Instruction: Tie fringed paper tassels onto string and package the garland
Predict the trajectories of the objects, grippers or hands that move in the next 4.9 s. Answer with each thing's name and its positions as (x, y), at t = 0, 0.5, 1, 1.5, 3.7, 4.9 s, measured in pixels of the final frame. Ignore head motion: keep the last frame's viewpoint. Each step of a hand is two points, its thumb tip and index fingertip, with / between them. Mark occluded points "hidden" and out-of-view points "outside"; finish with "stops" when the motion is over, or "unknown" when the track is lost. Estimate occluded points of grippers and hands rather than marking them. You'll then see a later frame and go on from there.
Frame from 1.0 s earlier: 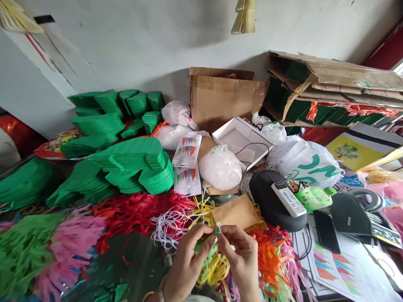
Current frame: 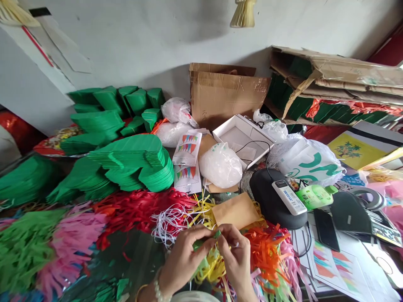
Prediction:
multicolored paper tassel garland: (252, 260) (254, 260) (256, 259) (255, 258) (206, 266) (182, 277)
left hand: (215, 240)/(219, 237) (209, 226)/(210, 229) (210, 227)/(210, 223) (213, 230)/(214, 226) (140, 266)/(151, 247) (136, 248)/(144, 233)
right hand: (219, 235)/(216, 237) (220, 234)/(220, 222) (220, 232)/(224, 229) (218, 231)/(220, 227) (182, 268)/(175, 269) (220, 289)/(220, 286)

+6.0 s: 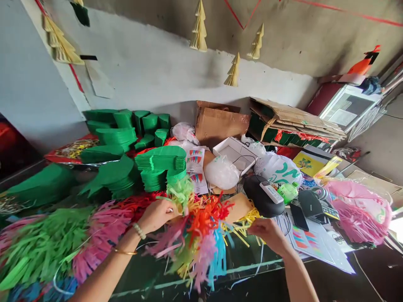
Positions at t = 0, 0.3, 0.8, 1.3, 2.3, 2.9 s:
multicolored paper tassel garland: (198, 235) (198, 247) (196, 227) (199, 220) (214, 223) (214, 233)
left hand: (182, 214)/(178, 218) (180, 212)/(179, 216) (177, 211)/(174, 216) (177, 200)/(177, 205) (223, 194)/(223, 199) (184, 191)/(181, 189)
right hand: (253, 221)/(258, 232) (262, 223)/(264, 233) (261, 218)/(265, 228) (263, 210)/(261, 214) (231, 215)/(229, 216) (222, 211)/(223, 194)

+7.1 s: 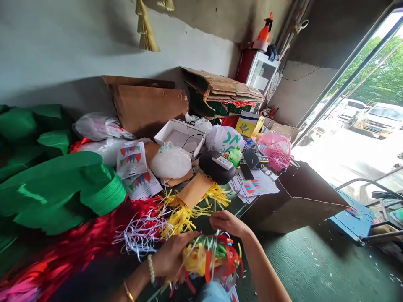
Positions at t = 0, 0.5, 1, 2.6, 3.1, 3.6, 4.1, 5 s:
multicolored paper tassel garland: (209, 258) (203, 204) hidden hidden (209, 194) stops
white printed packaging envelope: (261, 183) (261, 183) (264, 180) hidden (248, 218) (223, 223) (224, 217) (221, 226)
left hand: (185, 263)/(200, 243) (195, 216)/(198, 198) unknown
right hand: (209, 223)/(215, 230) (261, 190)/(262, 198) (268, 184)/(268, 187) unknown

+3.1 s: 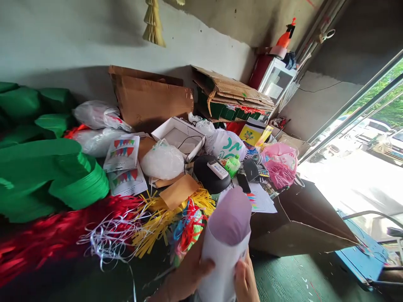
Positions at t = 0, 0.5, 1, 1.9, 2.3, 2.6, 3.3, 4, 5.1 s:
white printed packaging envelope: (224, 252) (194, 251) (193, 247) (184, 262) (180, 270) (177, 273) (187, 260) (175, 275) (156, 245)
right hand: (245, 259)/(240, 233) (220, 234)/(212, 243) (222, 221)/(224, 220) (200, 233)/(194, 229) (201, 235)/(192, 233) (198, 231)/(188, 231) (216, 220)/(212, 213) (195, 232)/(194, 219) (177, 206)/(180, 210)

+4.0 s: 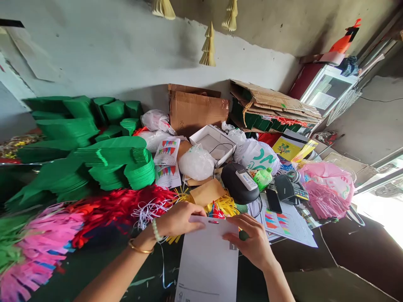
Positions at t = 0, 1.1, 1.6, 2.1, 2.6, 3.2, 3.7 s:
white printed packaging envelope: (208, 264) (190, 235) (201, 206) stops
left hand: (207, 229)/(209, 221) (189, 207)/(190, 209) (199, 192)/(200, 191) (198, 190)/(200, 191) (198, 188)/(198, 188) stops
right hand: (226, 232)/(225, 220) (208, 205)/(209, 209) (202, 183)/(200, 186) (207, 188)/(200, 184) (207, 192)/(202, 186) (205, 184)/(204, 186) (206, 186)/(202, 185)

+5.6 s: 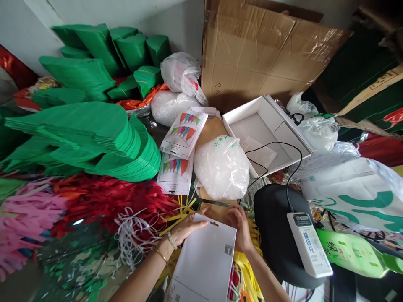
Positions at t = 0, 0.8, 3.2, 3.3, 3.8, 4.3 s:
multicolored paper tassel garland: (235, 284) hidden hidden hidden outside outside
white printed packaging envelope: (203, 261) outside outside outside outside outside
left hand: (209, 223)/(213, 210) outside outside unknown

